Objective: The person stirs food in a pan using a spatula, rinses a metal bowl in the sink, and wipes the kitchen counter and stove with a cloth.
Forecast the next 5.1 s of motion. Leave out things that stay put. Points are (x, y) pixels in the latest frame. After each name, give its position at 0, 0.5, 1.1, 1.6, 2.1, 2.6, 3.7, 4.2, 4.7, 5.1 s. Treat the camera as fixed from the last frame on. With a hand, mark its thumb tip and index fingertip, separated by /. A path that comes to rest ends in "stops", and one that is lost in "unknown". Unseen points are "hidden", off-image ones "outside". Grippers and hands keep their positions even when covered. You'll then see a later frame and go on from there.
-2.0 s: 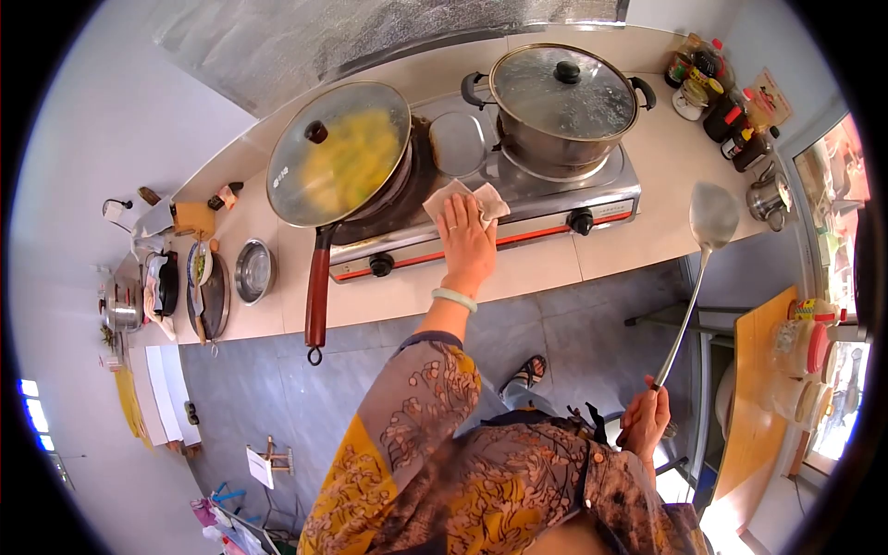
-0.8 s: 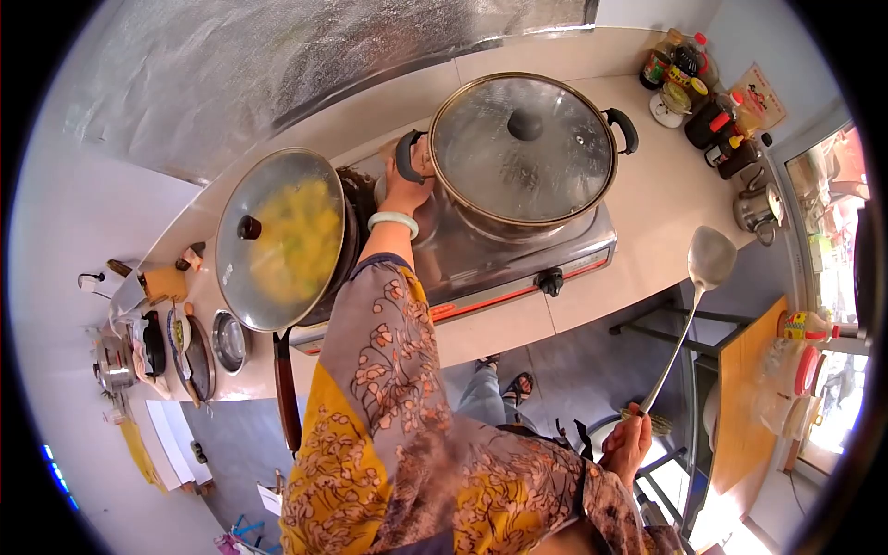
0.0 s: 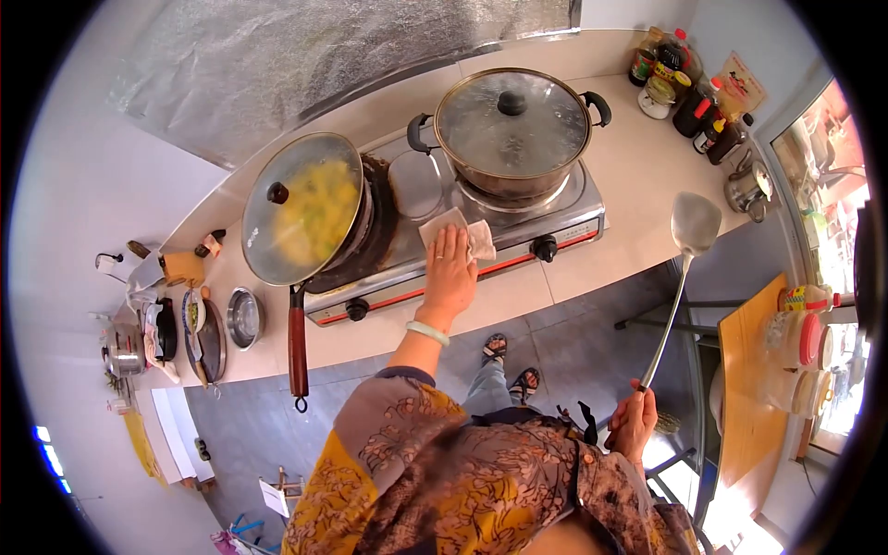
pale pink cleaning cloth: (429, 178) (432, 173) (487, 225) (552, 215) (526, 224) (427, 267) (454, 276) (507, 268) (521, 259) (522, 238)
long-handled metal spatula: (680, 289) (679, 295) (686, 299) (688, 309) (677, 291) (660, 286) (680, 306) (679, 312) (684, 328) (689, 330)
right hand: (639, 390)/(631, 383) (637, 391)/(629, 385) (642, 394)/(635, 386) (645, 400)/(638, 391) (638, 389)/(630, 382) (630, 388)/(624, 380) (646, 400)/(638, 394) (644, 408)/(638, 401) (647, 416)/(639, 409) (648, 416)/(640, 411)

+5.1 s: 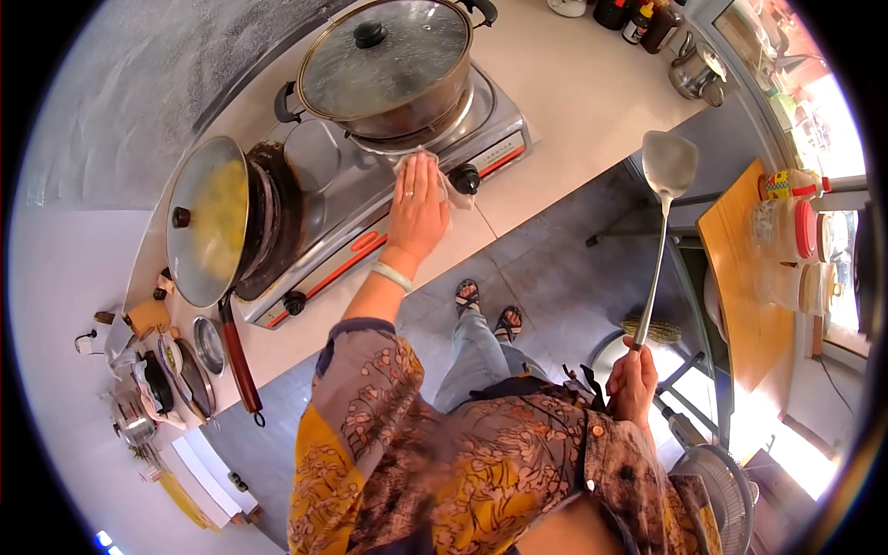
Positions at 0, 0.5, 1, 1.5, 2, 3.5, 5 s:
pale pink cleaning cloth: (433, 178) (446, 161) (500, 134) (507, 133) (493, 147) (491, 172) (420, 288)
long-handled metal spatula: (662, 239) (670, 240) (680, 245) (678, 253) (675, 261) (653, 268) (611, 242)
left hand: (443, 202)/(437, 163) (450, 176)/(461, 158) (506, 137)/(517, 128) (509, 143)/(517, 134) (492, 151)/(501, 146) (501, 195)/(497, 186) (405, 293)/(407, 280)

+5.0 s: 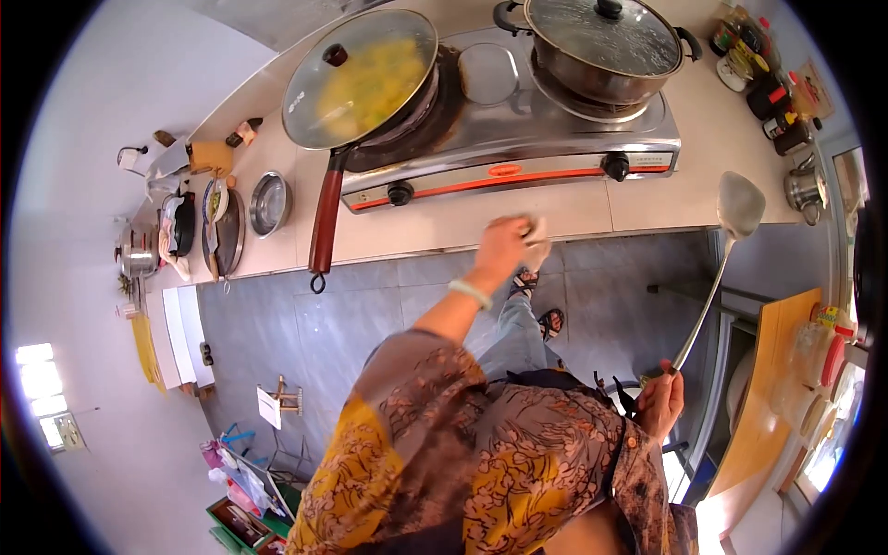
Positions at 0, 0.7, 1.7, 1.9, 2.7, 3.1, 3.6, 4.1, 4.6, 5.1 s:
pale pink cleaning cloth: (533, 239) (392, 169) (336, 185) (339, 180) (344, 204) (360, 213) (342, 209) (388, 210) (386, 204) (395, 216)
long-handled metal spatula: (720, 272) (681, 262) (611, 248) (606, 249) (601, 248) (616, 250) (628, 253) (623, 254) (631, 262) (622, 246)
left hand: (517, 236)/(524, 226) (397, 188)/(404, 176) (336, 197)/(336, 177) (339, 190)/(335, 170) (380, 214)/(354, 200) (398, 220)/(378, 199) (361, 216)/(349, 202) (395, 221)/(371, 197) (383, 212)/(382, 190) (392, 212)/(392, 201)
right hand: (669, 372)/(662, 363) (626, 372)/(620, 363) (559, 367)/(556, 358) (556, 368)/(552, 358) (555, 365)/(554, 355) (571, 363)/(567, 355) (581, 365)/(577, 354) (580, 366)/(576, 356) (583, 369)/(579, 360) (578, 360)/(573, 350)

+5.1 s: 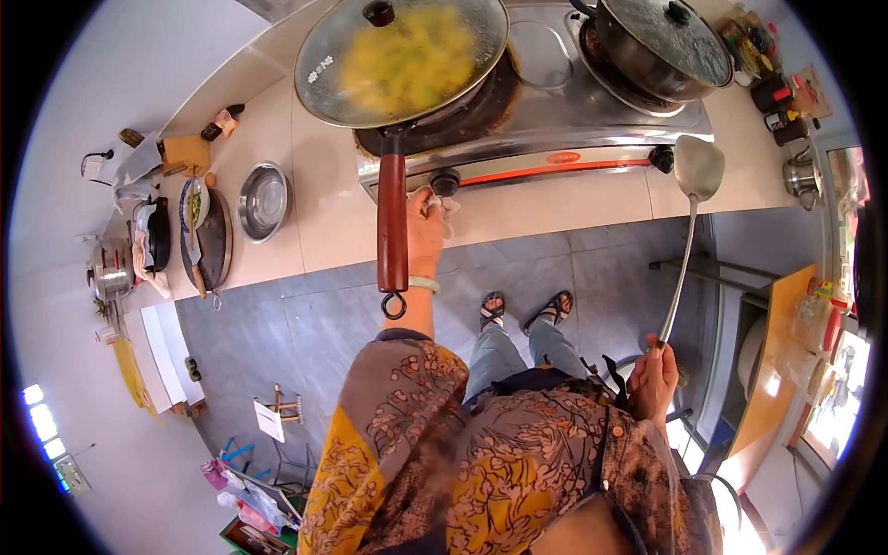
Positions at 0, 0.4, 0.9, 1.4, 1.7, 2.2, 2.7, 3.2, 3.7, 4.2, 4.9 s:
pale pink cleaning cloth: (441, 208) (454, 224) (453, 205) (553, 193) (615, 182) (581, 225) (408, 230) (432, 210) (600, 192) (643, 281) (353, 255)
long-handled metal spatula: (688, 239) (699, 248) (706, 249) (723, 262) (744, 274) (759, 264) (743, 247) (727, 257) (743, 293) (767, 293) (730, 309)
left hand: (439, 204)/(436, 191) (439, 221)/(433, 211) (451, 199)/(444, 194) (549, 180)/(545, 179) (623, 184)/(620, 182) (561, 221)/(559, 214) (410, 236)/(374, 227) (442, 214)/(419, 198) (603, 209)/(609, 196) (641, 266)/(644, 269) (342, 249)/(347, 241)
right hand: (656, 348)/(647, 340) (662, 353)/(654, 344) (671, 352)/(662, 345) (691, 355)/(682, 348) (710, 359)/(701, 353) (723, 348)/(716, 340) (712, 340)/(704, 331) (695, 352)/(688, 344) (701, 379)/(693, 372) (721, 370)/(716, 361) (674, 375)/(667, 367)

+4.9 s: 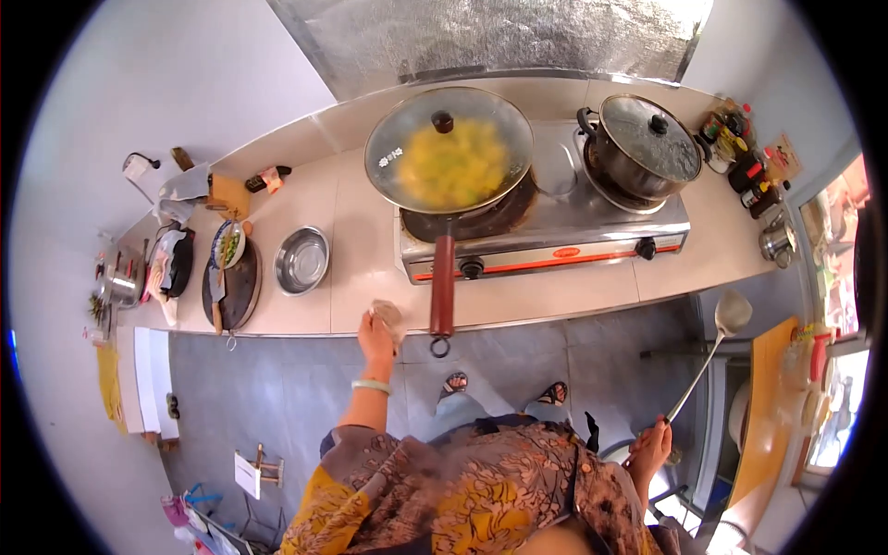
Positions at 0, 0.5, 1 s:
pale pink cleaning cloth: (387, 319) (376, 275) (389, 289)
long-handled metal spatula: (708, 358) (632, 399) (669, 402)
left hand: (376, 313)/(381, 308) (376, 295)/(371, 277) (413, 418)/(418, 403)
right hand: (662, 421)/(656, 417) (567, 457)/(564, 449) (606, 457)/(603, 448)

